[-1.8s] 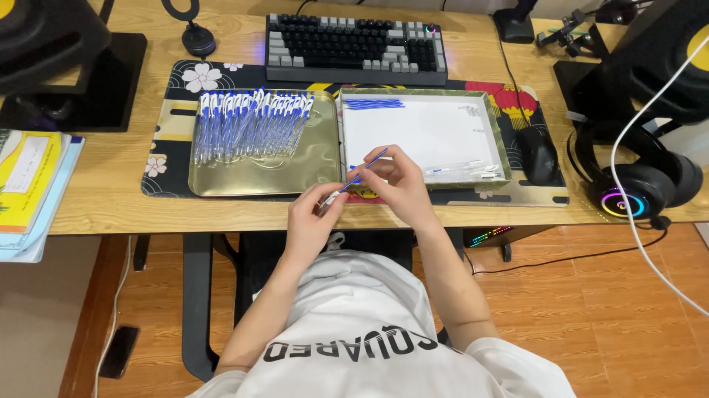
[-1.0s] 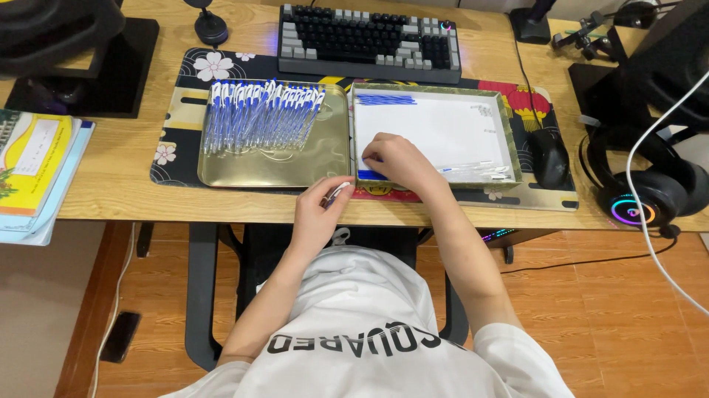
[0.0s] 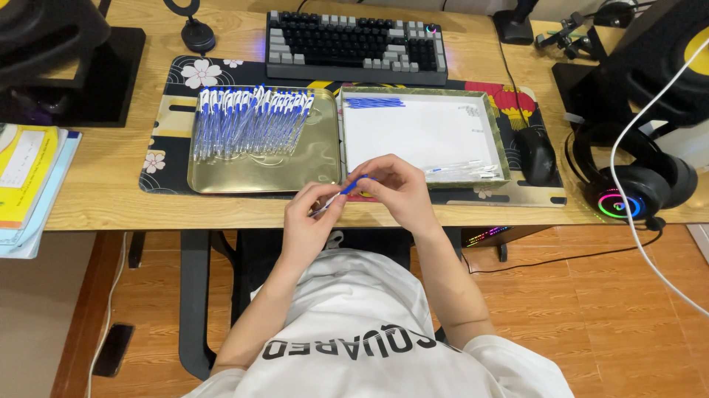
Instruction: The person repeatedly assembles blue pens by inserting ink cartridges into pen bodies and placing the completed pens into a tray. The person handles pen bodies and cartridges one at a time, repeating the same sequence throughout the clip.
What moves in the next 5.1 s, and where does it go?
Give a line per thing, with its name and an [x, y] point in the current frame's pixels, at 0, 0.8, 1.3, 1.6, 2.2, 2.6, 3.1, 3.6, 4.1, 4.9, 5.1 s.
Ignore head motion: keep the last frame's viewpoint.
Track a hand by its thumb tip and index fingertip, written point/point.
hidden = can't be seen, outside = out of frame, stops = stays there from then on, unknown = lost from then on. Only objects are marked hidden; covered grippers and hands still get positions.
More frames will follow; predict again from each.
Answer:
clear pen with white clip: [326, 205] [324, 204] [327, 203] [332, 203] [342, 202] [336, 202] [332, 187] [328, 183] [330, 181] [331, 168] [338, 170]
left hand: [344, 196]/[343, 189] [344, 196]/[345, 189] [345, 197]/[344, 187] [344, 200]/[348, 186] [348, 202]/[356, 188] [348, 201]/[348, 192] [340, 190]/[334, 180] [337, 187]/[326, 173] [333, 186]/[331, 174] [338, 172]/[333, 159] [341, 173]/[336, 164]
right hand: [356, 182]/[359, 173] [355, 185]/[361, 177] [351, 188]/[354, 180] [357, 188]/[360, 180] [363, 193]/[364, 184] [353, 198]/[352, 191] [357, 183]/[354, 183] [360, 198]/[352, 174] [361, 202]/[354, 174] [375, 198]/[374, 168] [372, 201]/[370, 171]

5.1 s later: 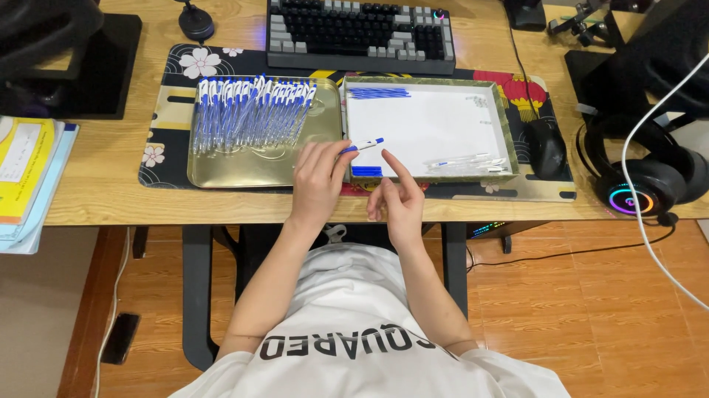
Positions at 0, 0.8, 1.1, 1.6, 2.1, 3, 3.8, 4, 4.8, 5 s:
clear pen with white clip: [352, 148] [359, 154] [361, 152] [364, 149] [355, 153] [346, 146] hidden hidden [335, 110] [335, 110]
left hand: [356, 151]/[350, 141] [369, 156]/[364, 138] [370, 155]/[366, 133] [373, 153]/[366, 142] [367, 156]/[360, 129] [361, 148]/[356, 136] [304, 98]/[303, 76] [306, 105]/[315, 93] [296, 91]/[298, 90] [285, 99]/[284, 98]
right hand: [386, 180]/[384, 150] [396, 178]/[393, 151] [398, 178]/[391, 151] [402, 176]/[401, 146] [390, 178]/[389, 147] [399, 174]/[396, 145] [384, 173]/[373, 158] [388, 172]/[376, 163] [431, 160]/[419, 156] [429, 162]/[416, 155]

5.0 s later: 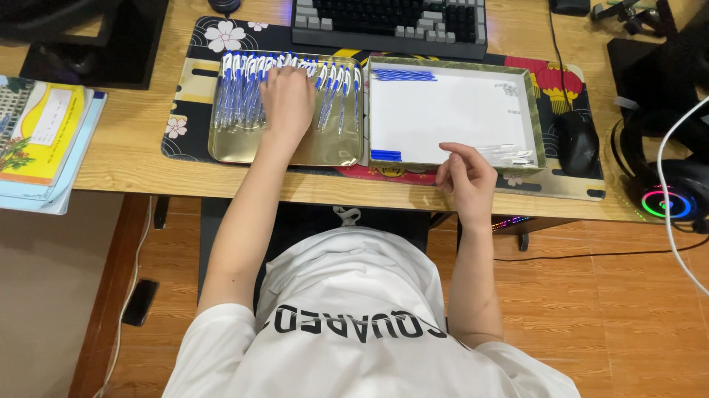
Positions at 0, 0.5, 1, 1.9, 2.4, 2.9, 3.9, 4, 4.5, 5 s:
clear pen with white clip: hidden hidden hidden hidden [482, 151] [484, 152] [430, 132] [414, 142] [357, 142] [363, 149]
left hand: [306, 81]/[306, 80] [302, 77]/[264, 53] [299, 80]/[267, 55] [282, 94]/[255, 62] [279, 88]/[258, 55] [290, 95]/[279, 62] [406, 158]/[412, 125] [403, 161]/[410, 146] [343, 172]/[341, 145] [347, 178]/[349, 154]
right hand: [453, 155]/[439, 147] [453, 157]/[439, 150] [450, 156]/[438, 149] [472, 149]/[457, 142] [518, 113]/[501, 108] [481, 148]/[475, 150] [431, 139]/[430, 126] [425, 141]/[423, 128] [494, 95]/[498, 89] [495, 94]/[497, 92]

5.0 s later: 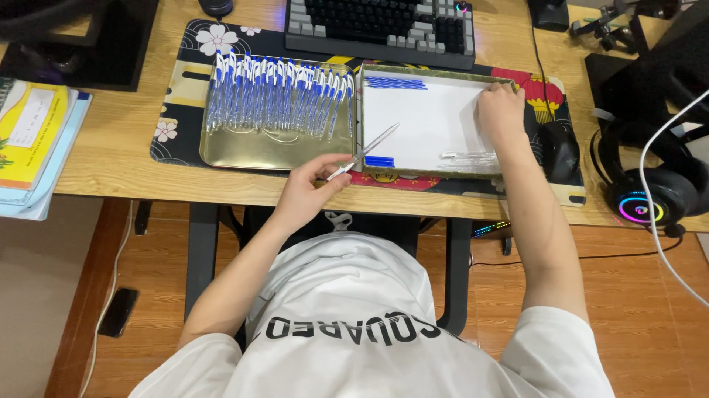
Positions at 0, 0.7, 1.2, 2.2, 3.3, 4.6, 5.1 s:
clear pen with white clip: [364, 150] [310, 150] [314, 163] [350, 177] [343, 125] [336, 117] [342, 119]
thin blue ink cartridge: hidden hidden hidden hidden hidden [413, 69] [428, 80]
left hand: [348, 179]/[350, 156] [302, 150]/[297, 136] [310, 153]/[315, 134] [359, 179]/[363, 168] [355, 128]/[353, 119] [347, 123]/[344, 106] [347, 123]/[342, 101]
right hand: [485, 101]/[487, 99] [478, 100]/[478, 100] [470, 99]/[471, 88] [379, 168]/[371, 163] [390, 100]/[385, 102] [420, 90]/[414, 84] [427, 83]/[424, 79]

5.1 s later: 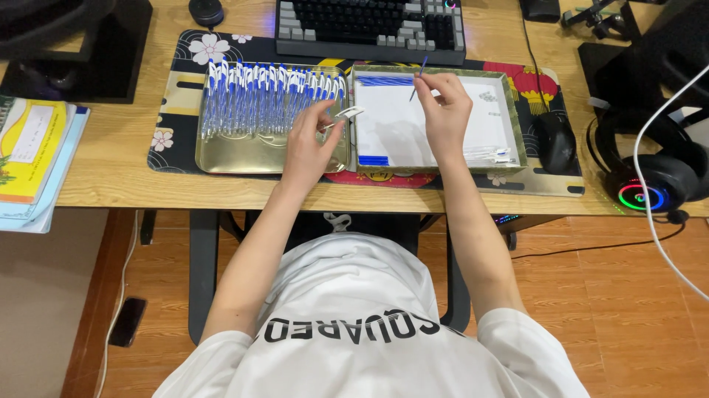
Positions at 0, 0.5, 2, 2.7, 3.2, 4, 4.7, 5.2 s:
short blue pen plunger: hidden hidden [369, 151] [395, 107] [377, 117] stops
left hand: [341, 125]/[334, 103] [343, 128]/[335, 102] [344, 125]/[335, 103] [344, 128]/[338, 108] [342, 127]/[340, 119] stops
right hand: [417, 81]/[415, 77] [416, 82]/[421, 77] [374, 152]/[368, 144] [391, 109]/[390, 100] [383, 118]/[373, 110] [377, 117]/[373, 115] [380, 123]/[374, 100] [384, 117]/[382, 112]

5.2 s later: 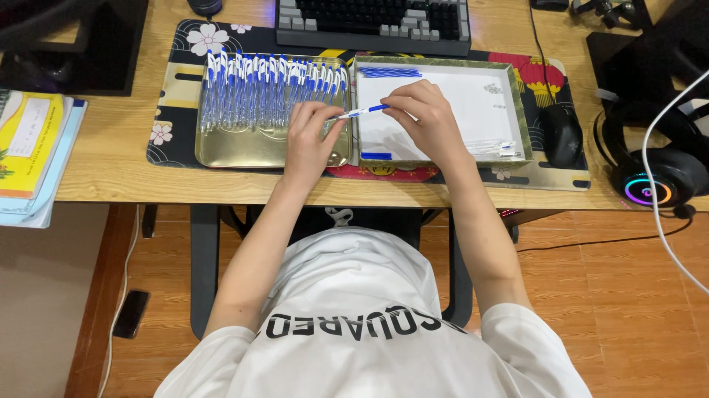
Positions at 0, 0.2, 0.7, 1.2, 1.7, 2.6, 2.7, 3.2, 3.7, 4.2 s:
clear pen with white clip: [341, 116] [342, 117] [345, 119] [352, 115] [356, 119] [353, 114] [346, 115] [346, 108] hidden hidden
left hand: [343, 120]/[342, 114] [344, 121]/[344, 115] [346, 121]/[347, 115] [353, 121]/[352, 109] [357, 126]/[357, 105] [352, 120]/[350, 110] [348, 120]/[345, 110] [345, 115]/[345, 105] [291, 73]/[292, 61] [314, 77]/[317, 79]
right hand: [385, 108]/[383, 103] [383, 108]/[380, 105] [375, 115]/[374, 111] [396, 134]/[391, 104] [389, 141]/[386, 108] [389, 142]/[386, 105] [384, 142]/[379, 107] [406, 135]/[400, 104] [414, 132]/[400, 123] [431, 125]/[416, 121]

